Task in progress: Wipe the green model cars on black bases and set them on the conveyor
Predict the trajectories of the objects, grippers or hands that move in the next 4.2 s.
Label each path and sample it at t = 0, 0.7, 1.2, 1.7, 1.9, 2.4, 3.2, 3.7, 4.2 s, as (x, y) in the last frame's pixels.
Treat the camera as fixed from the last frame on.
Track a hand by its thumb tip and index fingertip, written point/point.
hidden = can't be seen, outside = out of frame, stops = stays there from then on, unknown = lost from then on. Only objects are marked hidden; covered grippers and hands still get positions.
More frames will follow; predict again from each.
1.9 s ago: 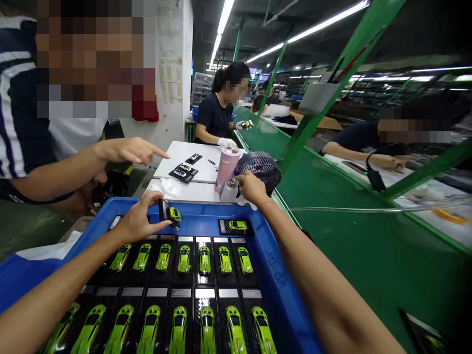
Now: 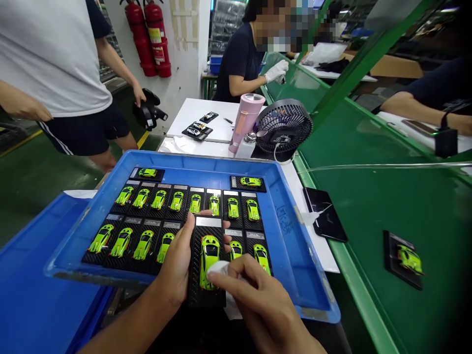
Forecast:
green model car on black base: (209, 262) (206, 263) (208, 262) (209, 287) (207, 287) (192, 314) (192, 255) (199, 258) (196, 247)
white wiping cloth: (224, 282) (225, 285) (215, 271) (228, 273) (233, 275) (242, 289) (258, 278) (216, 290) (226, 295)
left hand: (197, 213)/(211, 211) (192, 212)/(209, 209) (195, 217)/(204, 210) (205, 224)/(220, 225) (206, 225)/(222, 228) (212, 241)/(241, 281) (188, 212)/(215, 228) (184, 211)/(216, 226) (179, 217)/(205, 219)
right hand: (237, 288)/(207, 272) (235, 290)/(215, 272) (229, 293)/(207, 267) (240, 274)/(216, 257) (246, 279)/(219, 258) (250, 279)/(219, 282) (267, 260)/(250, 248) (224, 282)/(204, 265) (240, 282)/(225, 264)

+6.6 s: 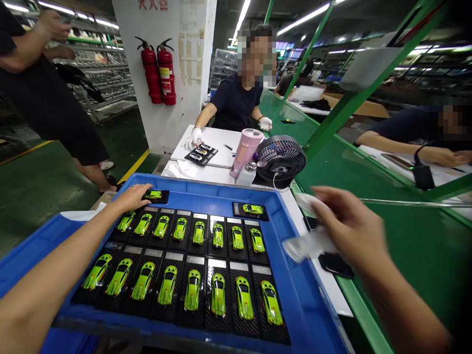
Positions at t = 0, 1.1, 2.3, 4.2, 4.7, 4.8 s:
green model car on black base: (153, 195) (167, 192) (221, 304) (218, 306) (220, 345) outside
white wiping cloth: hidden (259, 176) outside (261, 348) (259, 324) (262, 318)
left hand: (152, 198)/(154, 190) (167, 200)/(165, 170) (199, 251)/(231, 258) (204, 256)/(216, 252) (217, 273)/(241, 295) (220, 279)/(250, 325)

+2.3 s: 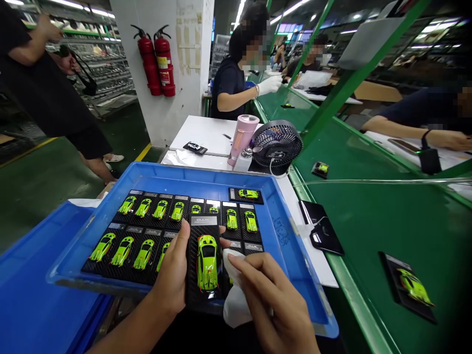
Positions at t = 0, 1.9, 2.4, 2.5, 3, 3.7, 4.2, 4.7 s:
green model car on black base: (207, 263) (208, 267) (206, 294) (205, 300) (190, 319) (200, 255) (201, 252) (204, 248)
white wiping cloth: (235, 293) (237, 290) (238, 275) (240, 268) (219, 266) (220, 286) (235, 289) (224, 291)
left hand: (190, 220)/(220, 227) (194, 225)/(207, 225) (206, 240)/(228, 258) (209, 244)/(233, 280) (208, 252)/(232, 330) (189, 220)/(217, 229) (185, 219)/(211, 231) (194, 228)/(202, 232)
right hand: (244, 283)/(224, 257) (250, 275)/(229, 260) (250, 274)/(229, 255) (252, 271)/(231, 250) (236, 271)/(210, 267) (230, 279)/(214, 255) (246, 274)/(231, 265) (234, 279)/(219, 261)

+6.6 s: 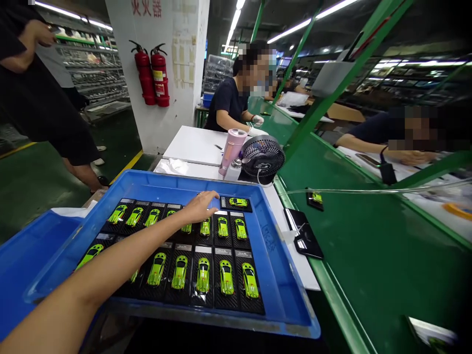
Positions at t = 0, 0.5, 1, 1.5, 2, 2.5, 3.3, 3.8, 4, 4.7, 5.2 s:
green model car on black base: (237, 203) (237, 203) (233, 196) (227, 186) (200, 262) (204, 275) (197, 271) (199, 267) (198, 271) (202, 284) (196, 312)
white wiping cloth: hidden hidden (244, 179) (255, 164) (237, 286) (205, 282) (214, 300) (204, 281) (225, 306) (228, 281) (232, 279)

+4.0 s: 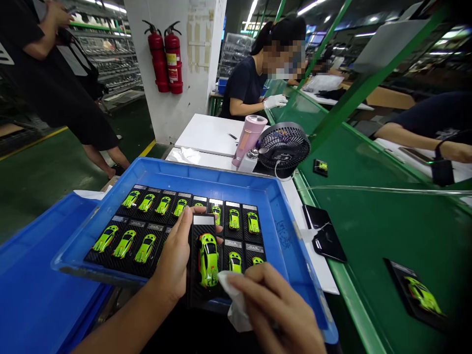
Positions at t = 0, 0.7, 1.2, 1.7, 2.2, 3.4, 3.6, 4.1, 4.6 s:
green model car on black base: (208, 261) (212, 274) (205, 300) (188, 322) (191, 290) (201, 250) (203, 251) (208, 248) (208, 253)
white wiping cloth: (236, 300) (241, 276) (245, 273) (225, 269) (253, 285) (234, 299) (227, 297) (231, 297) (233, 282)
left hand: (193, 208)/(204, 207) (203, 216)/(217, 217) (216, 232)/(233, 243) (218, 240)/(232, 280) (210, 225)/(223, 253) (191, 220)/(217, 223) (191, 224)/(217, 223) (197, 230)/(215, 234) (194, 226)/(213, 233)
right hand: (249, 294)/(225, 279) (248, 270)/(229, 251) (256, 272)/(232, 258) (245, 277)/(216, 277) (261, 272)/(237, 271) (241, 294)/(229, 273) (236, 295)/(225, 272) (235, 279)/(227, 262) (240, 280)/(222, 263)

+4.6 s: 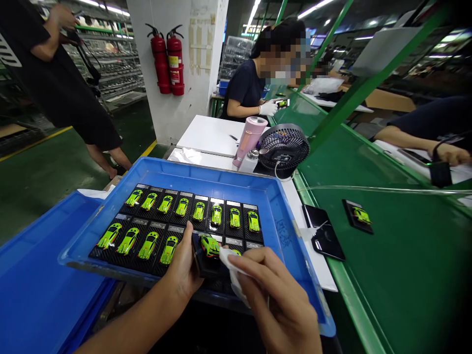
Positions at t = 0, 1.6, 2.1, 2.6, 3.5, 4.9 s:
green model car on black base: (210, 249) (416, 282) stops
green model car on black base: (134, 198) (134, 198) (134, 198) (139, 188) (175, 172) (210, 203)
white wiping cloth: (235, 273) hidden hidden hidden (259, 175) (225, 246)
left hand: (197, 223)/(215, 230) (175, 200)/(173, 193) (141, 199)/(139, 192) (141, 194)/(139, 183) (179, 174)/(178, 167) (222, 229)/(216, 194)

